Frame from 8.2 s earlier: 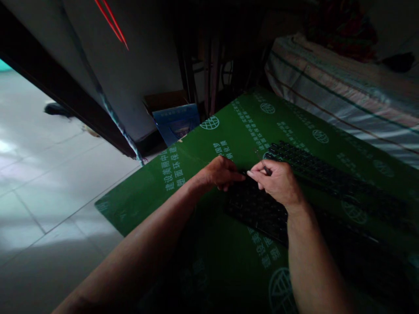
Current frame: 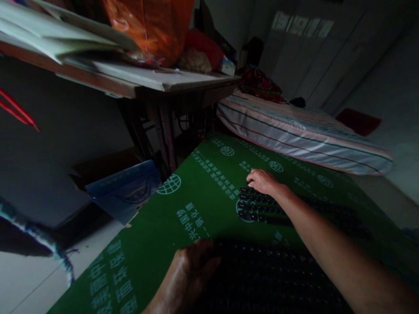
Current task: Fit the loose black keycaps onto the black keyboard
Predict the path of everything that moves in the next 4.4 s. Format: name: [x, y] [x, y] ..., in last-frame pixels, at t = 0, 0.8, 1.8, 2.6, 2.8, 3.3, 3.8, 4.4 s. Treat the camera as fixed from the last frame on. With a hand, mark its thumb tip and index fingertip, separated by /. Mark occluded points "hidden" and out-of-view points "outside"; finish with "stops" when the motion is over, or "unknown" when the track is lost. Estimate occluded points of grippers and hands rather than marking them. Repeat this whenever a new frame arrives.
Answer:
black keyboard: [288, 283] [290, 284] [310, 308] outside outside outside [310, 313] [309, 295]
black keycap: [249, 183] [249, 182] [245, 248] [232, 261] [231, 263] [231, 262] [231, 259] [231, 256]
left hand: [216, 259]/[216, 258] [218, 259]/[217, 260] [219, 265]/[219, 258] [222, 269]/[222, 259] [223, 268]/[223, 260] [224, 268]/[223, 259] [228, 259]/[222, 253] [227, 258]/[222, 251]
right hand: [250, 185]/[247, 183] [249, 185]/[250, 186] [246, 250]/[244, 249] [234, 262]/[231, 264] [233, 263]/[229, 266] [233, 263]/[231, 266] [234, 261]/[230, 264] [236, 261]/[227, 260]

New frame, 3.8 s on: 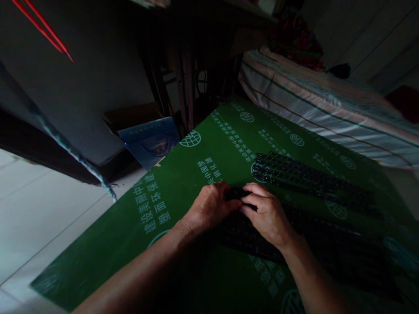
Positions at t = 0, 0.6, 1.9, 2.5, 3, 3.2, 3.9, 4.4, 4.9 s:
black keyboard: [302, 244] [304, 235] [308, 238] [303, 237] [304, 237] [300, 235] [295, 230] stops
left hand: [238, 202]/[231, 198] [237, 200]/[232, 196] [242, 200]/[232, 192] [238, 197]/[229, 191] stops
right hand: [242, 204]/[238, 205] [244, 204]/[237, 202] [259, 199]/[246, 192] [255, 197]/[244, 191] [272, 181]/[263, 175] [281, 165]/[273, 161] [270, 152]/[268, 152] [268, 152]/[266, 151] [266, 154]/[266, 154]

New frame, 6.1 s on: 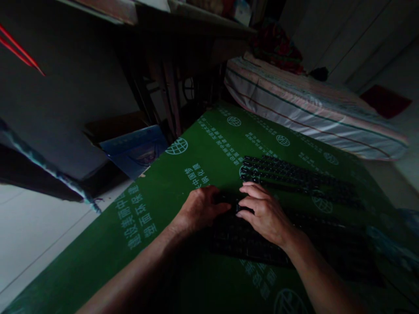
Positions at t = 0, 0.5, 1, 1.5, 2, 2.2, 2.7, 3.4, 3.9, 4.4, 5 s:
black keyboard: [291, 238] [291, 239] [290, 238] [292, 238] [292, 238] [293, 238] [294, 239] [291, 234] [287, 233] [283, 230] [282, 228]
left hand: [229, 206]/[222, 198] [233, 206]/[222, 190] [233, 206]/[222, 191] [233, 206]/[221, 190] [231, 206]/[221, 191] [231, 206]/[222, 191] [235, 205]/[222, 191] [233, 205]/[220, 190] [231, 204]/[219, 190] [233, 206]/[224, 189] [233, 205]/[225, 190]
right hand: [238, 212]/[238, 211] [236, 211]/[236, 212] [239, 212]/[233, 210] [239, 211]/[233, 210] [240, 210]/[235, 212] [240, 210]/[235, 211] [247, 208]/[239, 201] [249, 204]/[240, 199] [273, 172]/[268, 170] [265, 155]/[264, 155] [262, 157]/[261, 155]

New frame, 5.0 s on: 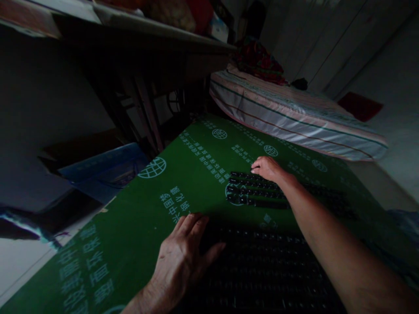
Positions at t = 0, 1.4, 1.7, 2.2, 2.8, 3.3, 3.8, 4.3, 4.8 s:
black keyboard: [278, 269] [286, 270] [287, 272] [287, 269] [294, 270] [297, 273] [298, 271] [293, 276] [293, 276]
black keycap: [253, 168] [235, 245] [232, 245] [231, 245] [234, 241] [234, 239] [236, 240] [217, 225] [218, 224]
left hand: [218, 241]/[210, 220] [217, 238]/[212, 219] [213, 234]/[211, 220] [220, 238]/[213, 220] [230, 240]/[222, 221] [230, 239]/[222, 222] [232, 239]/[224, 223] [215, 224]/[218, 219] [214, 225]/[219, 223]
right hand: [252, 172]/[251, 170] [240, 247]/[234, 241] [238, 248]/[231, 240] [241, 249]/[229, 240] [241, 247]/[230, 239] [242, 247]/[231, 241] [242, 248]/[232, 241] [243, 250]/[235, 242] [246, 253]/[238, 246]

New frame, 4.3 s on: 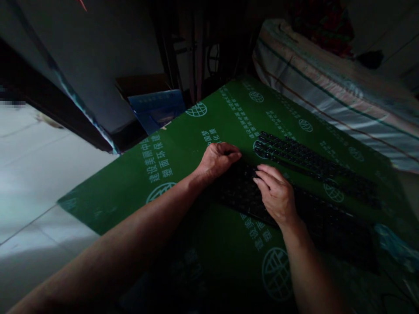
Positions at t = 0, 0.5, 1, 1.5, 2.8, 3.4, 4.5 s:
black keyboard: [293, 214] [293, 214] [293, 214] [290, 210] [291, 210] [291, 208] [278, 203]
black keycap: [240, 158] [240, 158] [242, 159] [252, 170] hidden hidden hidden
left hand: [240, 155]/[241, 155] [238, 157]/[241, 158] [238, 158]/[242, 160] [248, 167]/[246, 164] [255, 175]/[248, 164] [250, 173]/[244, 161] [246, 165]/[243, 159]
right hand: [258, 178]/[252, 173] [260, 181]/[254, 175] [257, 182]/[253, 176] [257, 181]/[253, 176] [274, 175]/[267, 171] [277, 170]/[269, 166] [285, 137]/[281, 135]

